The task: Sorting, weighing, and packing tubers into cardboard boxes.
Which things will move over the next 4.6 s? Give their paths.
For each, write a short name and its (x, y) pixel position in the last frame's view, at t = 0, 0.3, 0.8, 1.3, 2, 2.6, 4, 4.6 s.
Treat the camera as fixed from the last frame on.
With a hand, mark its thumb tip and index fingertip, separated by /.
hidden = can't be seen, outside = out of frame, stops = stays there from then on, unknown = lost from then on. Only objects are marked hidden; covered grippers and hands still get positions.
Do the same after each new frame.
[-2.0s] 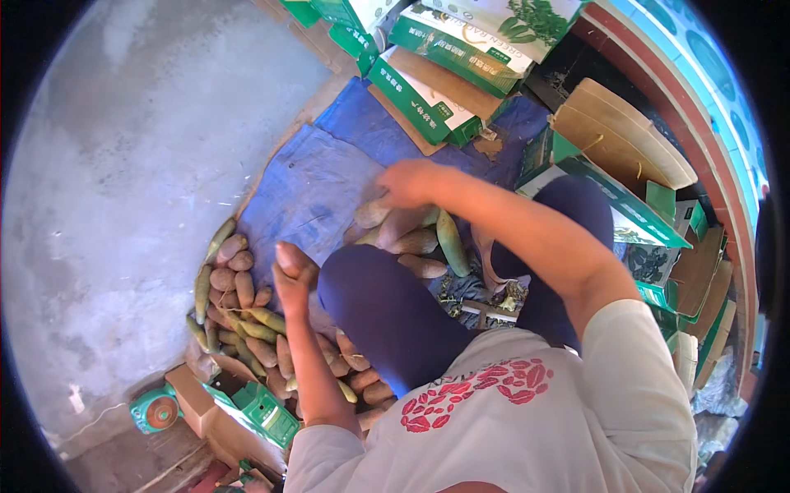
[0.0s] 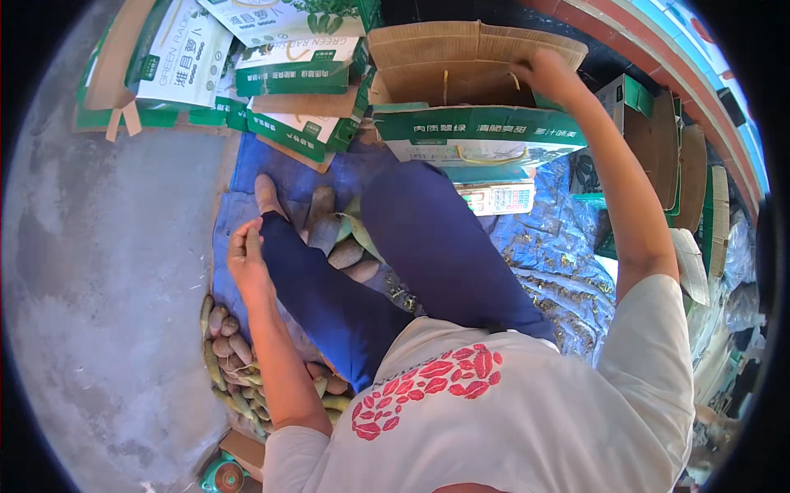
green and white cardboard box: (475, 105) (469, 105) (462, 103) (479, 103) (482, 101) (482, 101) (471, 115) (488, 121)
thick dark brown tuber: hidden hidden hidden hidden (312, 183) (514, 85) hidden hidden
left hand: (256, 228)/(261, 221) (230, 253)/(230, 248) (272, 266)/(273, 266) (253, 296)/(254, 293) (310, 243)/(265, 194) (296, 181)/(287, 166) (305, 182)/(302, 177) (210, 250)/(199, 232)
right hand: (516, 72)/(518, 67) (496, 102)/(505, 98) (506, 110)/(513, 108) (511, 108)/(516, 106) (398, 194)/(400, 84) (521, 94)/(536, 55) (515, 130)/(524, 111) (503, 138)/(508, 126)

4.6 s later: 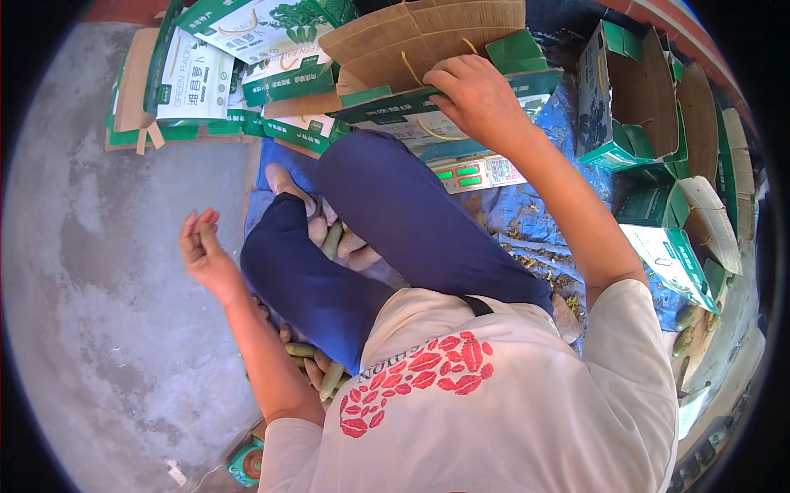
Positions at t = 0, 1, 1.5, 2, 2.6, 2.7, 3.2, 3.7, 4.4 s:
left hand: (209, 224)/(201, 212) (226, 228)/(219, 217) (237, 198)/(231, 188) (267, 234)/(265, 226) (338, 245)/(339, 240) (346, 248)/(345, 242) (358, 257)/(354, 253) (370, 258)/(357, 248) (371, 225)/(372, 225)
right hand: (442, 97)/(440, 83) (540, 148)/(542, 139) (568, 130)/(568, 123) (433, 46)/(441, 61) (429, 77)/(434, 81) (433, 77)/(436, 81) (448, 69)/(445, 65) (461, 53)/(459, 51) (446, 63)/(444, 57)

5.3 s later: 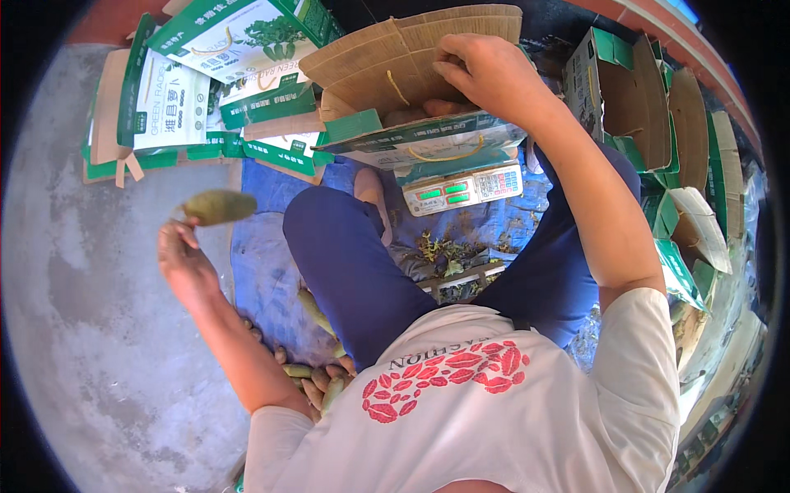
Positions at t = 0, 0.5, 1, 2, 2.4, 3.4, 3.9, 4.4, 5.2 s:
tapered green tuber: (220, 206) (385, 76) (420, 105) stops
pinkish brown tuber: (355, 278) (355, 278) (355, 278) (355, 278) (356, 279) (302, 244) (243, 204) (381, 103) hidden
left hand: (175, 229)/(187, 238) (296, 55)/(304, 60) (338, 72)/(349, 70) (359, 293)/(352, 285) (365, 284)/(346, 275) (358, 281)/(359, 287) (247, 223)/(262, 228) (335, 101)/(321, 95) (332, 280)/(328, 281)
right hand: (445, 63)/(452, 60) (449, 61)/(457, 57) (443, 81)/(458, 77) (434, 90)/(439, 82) (431, 88)/(437, 80) (418, 98)/(429, 89) (419, 100)/(434, 92) (434, 80)/(442, 75) (426, 95)/(442, 88)

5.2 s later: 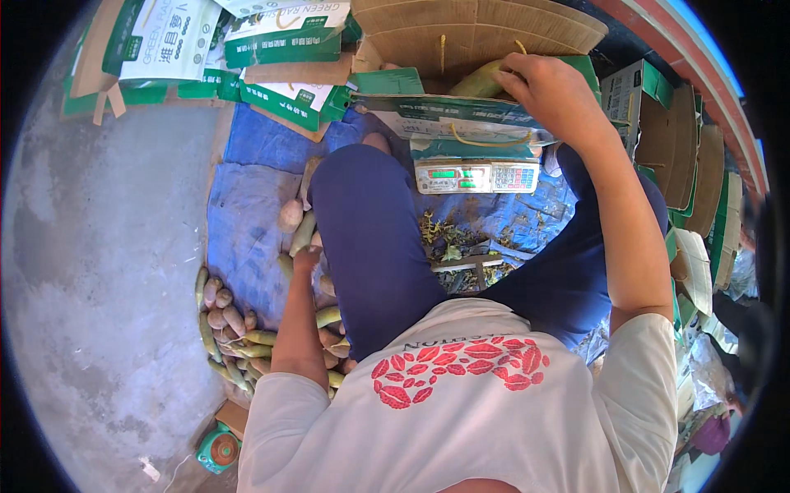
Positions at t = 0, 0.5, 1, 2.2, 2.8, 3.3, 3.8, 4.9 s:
green and white cardboard box: (469, 86) (453, 85) (459, 83) (493, 84) (498, 76) (489, 92) (479, 102) (499, 107)
long brown tuber: (328, 285) (328, 285) (347, 278) (306, 81) (456, 71) stops
left hand: (319, 243)/(314, 243) (356, 278)/(338, 271) (354, 289)/(347, 278) (291, 104)/(250, 75) (397, 73)/(389, 43) (281, 109)/(264, 90) (290, 106)/(273, 92) (425, 128)/(416, 125)
right hand: (502, 77)/(515, 75) (508, 79)/(515, 72) (518, 72)/(522, 64) (512, 106)/(514, 104) (504, 102)/(514, 99) (515, 71)/(520, 66) (570, 46)/(579, 51) (566, 51)/(559, 47)

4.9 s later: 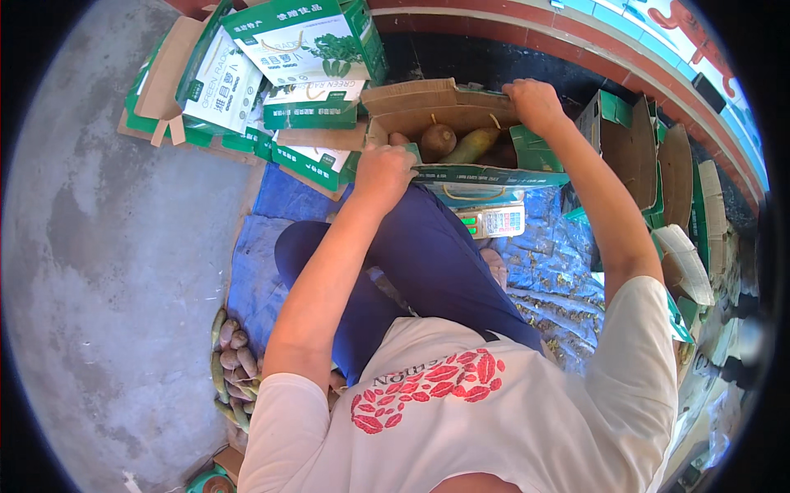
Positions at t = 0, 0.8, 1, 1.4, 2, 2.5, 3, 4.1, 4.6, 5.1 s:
green and white cardboard box: (463, 145) (615, 320) (605, 368) (598, 353) (598, 353) (598, 353) (598, 353) hidden hidden hidden
green and white cardboard box: hidden (651, 291) (651, 291) (651, 291) (649, 272) (675, 308) (586, 112) (382, 178) (372, 166) (385, 154)
left hand: (415, 172)/(408, 170) (573, 325)/(571, 324) (585, 310)/(581, 304) (286, 205)/(291, 201) (298, 276)/(303, 277) (310, 268)/(313, 269) (317, 282)/(319, 283) (363, 321)/(348, 314) (369, 296)/(365, 278) (370, 298)/(363, 281)
right hand: (518, 98)/(514, 96) (672, 323)/(676, 323) (661, 371)/(665, 365) (637, 224)/(644, 222) (664, 306)/(675, 288) (716, 310)/(725, 305) (708, 127)/(706, 98) (499, 167)/(474, 157) (464, 177)/(453, 170) (453, 189)/(444, 178)

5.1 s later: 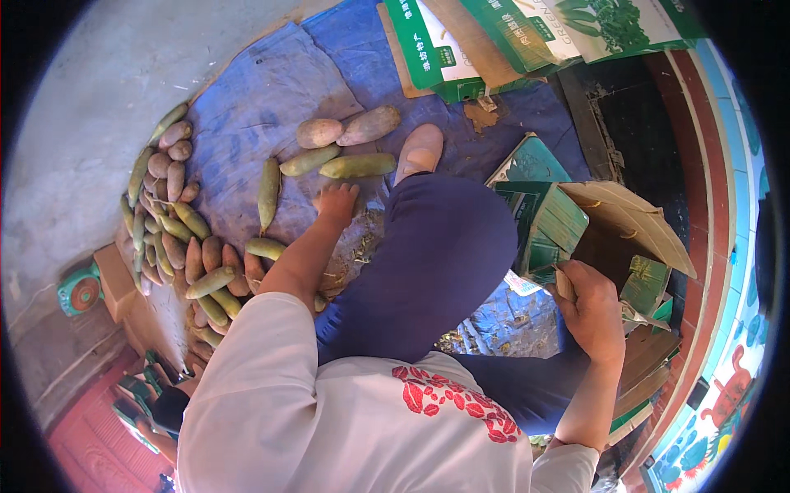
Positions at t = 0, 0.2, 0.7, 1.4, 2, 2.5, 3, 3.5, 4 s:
green and white cardboard box: (592, 249) (598, 256) (597, 254) (594, 258) (601, 235) (600, 246) (605, 241) (594, 232) (590, 229)
plump tan tuber: (331, 197) (342, 192) (303, 141) (631, 275) hidden hidden hidden hidden hidden
left hand: (350, 214)/(357, 191) (354, 202)/(331, 177) (342, 106)/(290, 71) (633, 245)/(616, 162) (560, 260)/(559, 252) (568, 255)/(566, 253) (588, 227)/(588, 198) (349, 171)/(344, 158) (353, 180)/(352, 165)
right hand: (560, 291)/(566, 273) (568, 308)/(572, 285) (591, 266)/(584, 251) (600, 254)/(650, 214) (607, 247)/(619, 239) (623, 260)/(620, 250) (607, 292)/(608, 280) (606, 300)/(603, 284) (603, 301)/(602, 279)

